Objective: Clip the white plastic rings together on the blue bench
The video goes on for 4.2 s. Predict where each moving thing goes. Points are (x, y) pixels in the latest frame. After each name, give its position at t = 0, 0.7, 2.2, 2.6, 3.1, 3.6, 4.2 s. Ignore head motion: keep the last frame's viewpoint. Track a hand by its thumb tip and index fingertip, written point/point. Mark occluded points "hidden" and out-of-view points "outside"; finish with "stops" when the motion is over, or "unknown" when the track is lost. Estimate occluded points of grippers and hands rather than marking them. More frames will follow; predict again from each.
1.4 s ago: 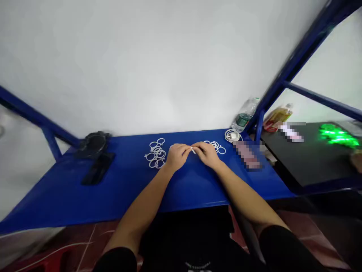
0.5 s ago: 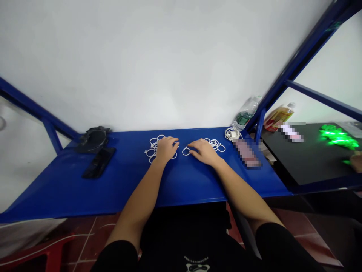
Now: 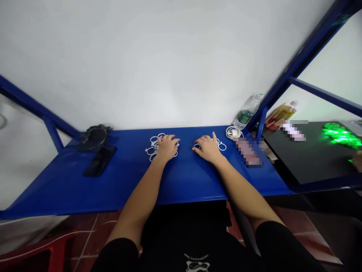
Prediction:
white plastic ring: (176, 145) (192, 142) (199, 135) hidden hidden hidden hidden
white plastic ring: hidden hidden (174, 153) (177, 151) (192, 141) (191, 141) (190, 147)
left hand: (176, 145)/(180, 141) (192, 144)/(191, 142) (183, 144)/(184, 143) (175, 155)/(176, 150) (188, 142)/(189, 141) (190, 143)/(190, 144) (189, 142)/(186, 146)
right hand: (193, 147)/(194, 145) (194, 143)/(190, 143) (197, 139)/(196, 139) (194, 143)/(194, 141) (190, 146)/(188, 144) (191, 144)/(190, 140) (190, 143)/(192, 143)

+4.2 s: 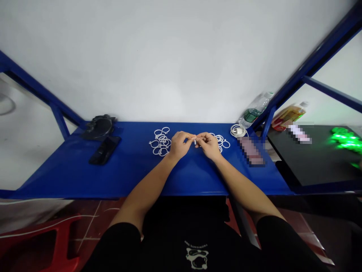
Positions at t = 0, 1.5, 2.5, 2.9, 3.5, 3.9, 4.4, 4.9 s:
white plastic ring: hidden (168, 141) (190, 143) (198, 145) (202, 141) hidden hidden hidden
white plastic ring: hidden (166, 129) (166, 129) (166, 129) (166, 129) (172, 128) (198, 133) (195, 137)
left hand: (194, 136)/(191, 140) (170, 142)/(172, 139) (191, 140)/(195, 141) (197, 140)/(196, 143) (173, 131)/(171, 127) (173, 133)/(174, 133) (194, 138)/(198, 137) (195, 141)/(194, 147)
right hand: (195, 138)/(196, 138) (200, 139)/(199, 138) (195, 143)/(192, 142) (197, 138)/(196, 139) (203, 136)/(201, 137) (201, 137)/(199, 137) (197, 140)/(193, 137) (197, 141)/(191, 139)

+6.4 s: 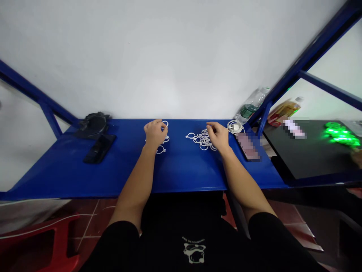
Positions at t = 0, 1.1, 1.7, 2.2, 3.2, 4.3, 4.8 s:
white plastic ring: (165, 124) (193, 135) (192, 140) (205, 130) hidden hidden hidden
white plastic ring: hidden hidden hidden hidden (186, 136) (202, 126) hidden
white plastic ring: (153, 128) (153, 128) (153, 128) (153, 128) (153, 128) hidden (166, 127)
left hand: (166, 127)/(166, 129) (192, 135)/(193, 134) (192, 137)/(194, 137) (168, 135)/(166, 134) (187, 130)/(187, 128) (163, 124)/(161, 121) (164, 130)/(165, 130)
right hand: (207, 125)/(205, 124) (196, 135)/(191, 136) (193, 135)/(194, 140) (202, 129)/(203, 130) (186, 144)/(188, 141) (204, 129)/(207, 136) (191, 141)/(191, 142)

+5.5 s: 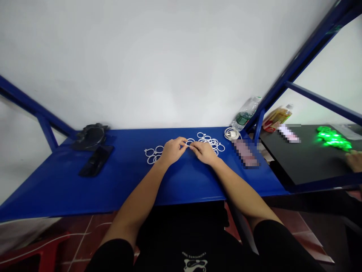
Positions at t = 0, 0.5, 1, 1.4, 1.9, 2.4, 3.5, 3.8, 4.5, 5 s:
white plastic ring: hidden hidden (160, 150) (163, 151) (183, 145) (187, 145) hidden hidden hidden hidden
white plastic ring: (150, 153) (150, 153) (150, 153) (150, 153) (150, 153) (150, 153) (150, 153) (159, 152) (183, 154) (189, 148)
left hand: (185, 146)/(186, 142) (179, 142)/(180, 140) (154, 147)/(153, 144) (162, 148)/(163, 145) (181, 140)/(184, 139) (188, 146)/(190, 142) (157, 148)/(148, 145) (159, 149)/(156, 148) (180, 151)/(187, 149) (187, 145)/(186, 144)
right hand: (190, 147)/(188, 148) (193, 143)/(191, 142) (204, 135)/(204, 137) (197, 142)/(195, 143) (187, 151)/(186, 148) (191, 147)/(186, 144) (196, 144)/(203, 150) (188, 154)/(193, 157) (187, 153)/(185, 151) (189, 147)/(188, 146)

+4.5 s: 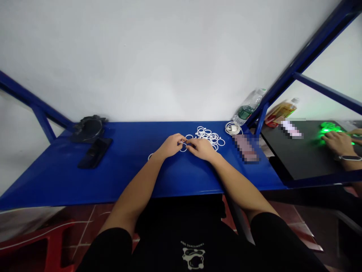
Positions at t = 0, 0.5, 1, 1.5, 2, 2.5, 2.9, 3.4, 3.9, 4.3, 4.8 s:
white plastic ring: (183, 147) (189, 140) (189, 136) (199, 131) hidden hidden hidden hidden hidden hidden hidden
white plastic ring: hidden hidden hidden (157, 155) (183, 143) (187, 144) (190, 145) hidden hidden hidden hidden
white plastic ring: (152, 157) (152, 157) hidden hidden hidden hidden hidden (160, 157) (185, 145) (187, 143) (202, 128)
left hand: (180, 144)/(187, 142) (187, 138)/(186, 138) (184, 141)/(183, 141) (160, 153)/(159, 149) (182, 140)/(184, 139) (187, 143)/(191, 140) (190, 142)/(192, 143) (164, 154)/(163, 151) (187, 140)/(188, 141) (188, 141)/(190, 141) (189, 142)/(190, 131)
right hand: (187, 147)/(185, 144) (189, 140)/(188, 139) (192, 139)/(191, 140) (199, 132)/(198, 131) (187, 144)/(185, 143) (189, 141)/(188, 143) (189, 140)/(188, 143) (210, 126)/(211, 130) (188, 142)/(184, 139) (189, 141)/(189, 143) (202, 132)/(201, 130)

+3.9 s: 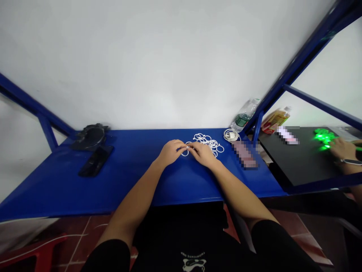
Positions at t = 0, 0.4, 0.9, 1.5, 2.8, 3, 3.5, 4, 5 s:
pile of white plastic rings: (208, 144) (208, 144) (208, 144) (198, 149) (181, 146) (183, 146) (181, 142) stops
white plastic ring: (186, 152) (187, 150) (201, 136) hidden hidden hidden hidden hidden hidden
left hand: (187, 147)/(188, 148) (188, 148)/(190, 148) (189, 148)/(190, 138) (197, 165)/(192, 141) (185, 155)/(175, 135) unknown
right hand: (188, 148)/(184, 146) (189, 148)/(190, 150) (201, 139)/(200, 137) (191, 152)/(192, 138) (179, 144)/(181, 134) (184, 148)/(187, 131) (181, 148)/(180, 135) (178, 140)/(180, 133) (183, 150)/(185, 134)

